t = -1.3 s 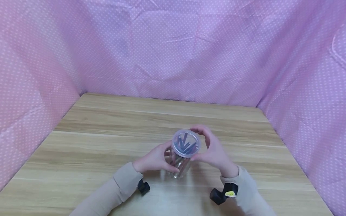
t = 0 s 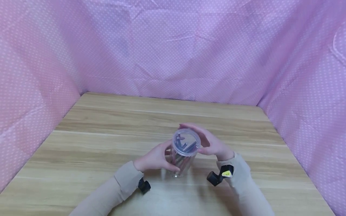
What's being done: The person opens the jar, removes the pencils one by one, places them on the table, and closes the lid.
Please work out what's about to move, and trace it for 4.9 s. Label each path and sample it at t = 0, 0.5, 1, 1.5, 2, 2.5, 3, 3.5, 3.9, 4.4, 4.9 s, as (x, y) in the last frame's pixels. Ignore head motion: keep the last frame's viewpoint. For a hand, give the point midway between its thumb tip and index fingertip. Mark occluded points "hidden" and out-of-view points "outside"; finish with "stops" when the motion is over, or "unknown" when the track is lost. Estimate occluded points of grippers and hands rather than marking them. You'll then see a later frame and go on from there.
clear round plastic jar lid: (187, 142) (185, 141) (186, 142) (186, 141) (189, 137) (197, 137) (208, 139) (210, 147) (206, 159) (202, 166) (201, 166)
right hand: (188, 138) (189, 141) (185, 143) (184, 142) (188, 139) (198, 137) (208, 138) (211, 150) (205, 160) (201, 167) (200, 168)

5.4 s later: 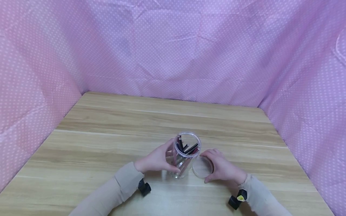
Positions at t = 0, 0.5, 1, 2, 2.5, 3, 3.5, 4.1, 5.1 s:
dark pencil with eraser: hidden hidden hidden hidden hidden hidden hidden (182, 159) (190, 136)
right hand: (201, 170) (201, 165) (205, 146) (194, 148) (190, 155) (188, 147) (185, 146) (184, 146) (196, 113)

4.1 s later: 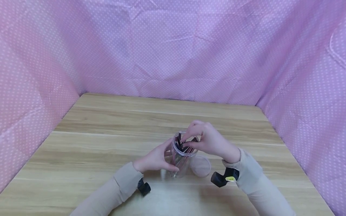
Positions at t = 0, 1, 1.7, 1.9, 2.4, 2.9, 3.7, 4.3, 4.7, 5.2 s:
dark pencil with eraser: (180, 157) (188, 134) (183, 135) (183, 131) (190, 119) (210, 115) (218, 139) (217, 145) (215, 149) (215, 151)
right hand: (182, 145) (193, 112) (184, 106) (182, 100) (191, 87) (211, 87) (216, 117) (215, 124) (210, 130) (210, 132)

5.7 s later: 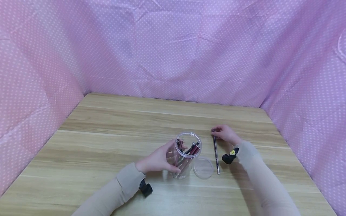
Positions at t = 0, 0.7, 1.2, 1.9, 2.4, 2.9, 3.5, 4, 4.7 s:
right hand: (211, 134) (210, 133) (210, 133) (213, 125) (209, 125) (203, 126) (200, 133) (195, 145) (193, 149)

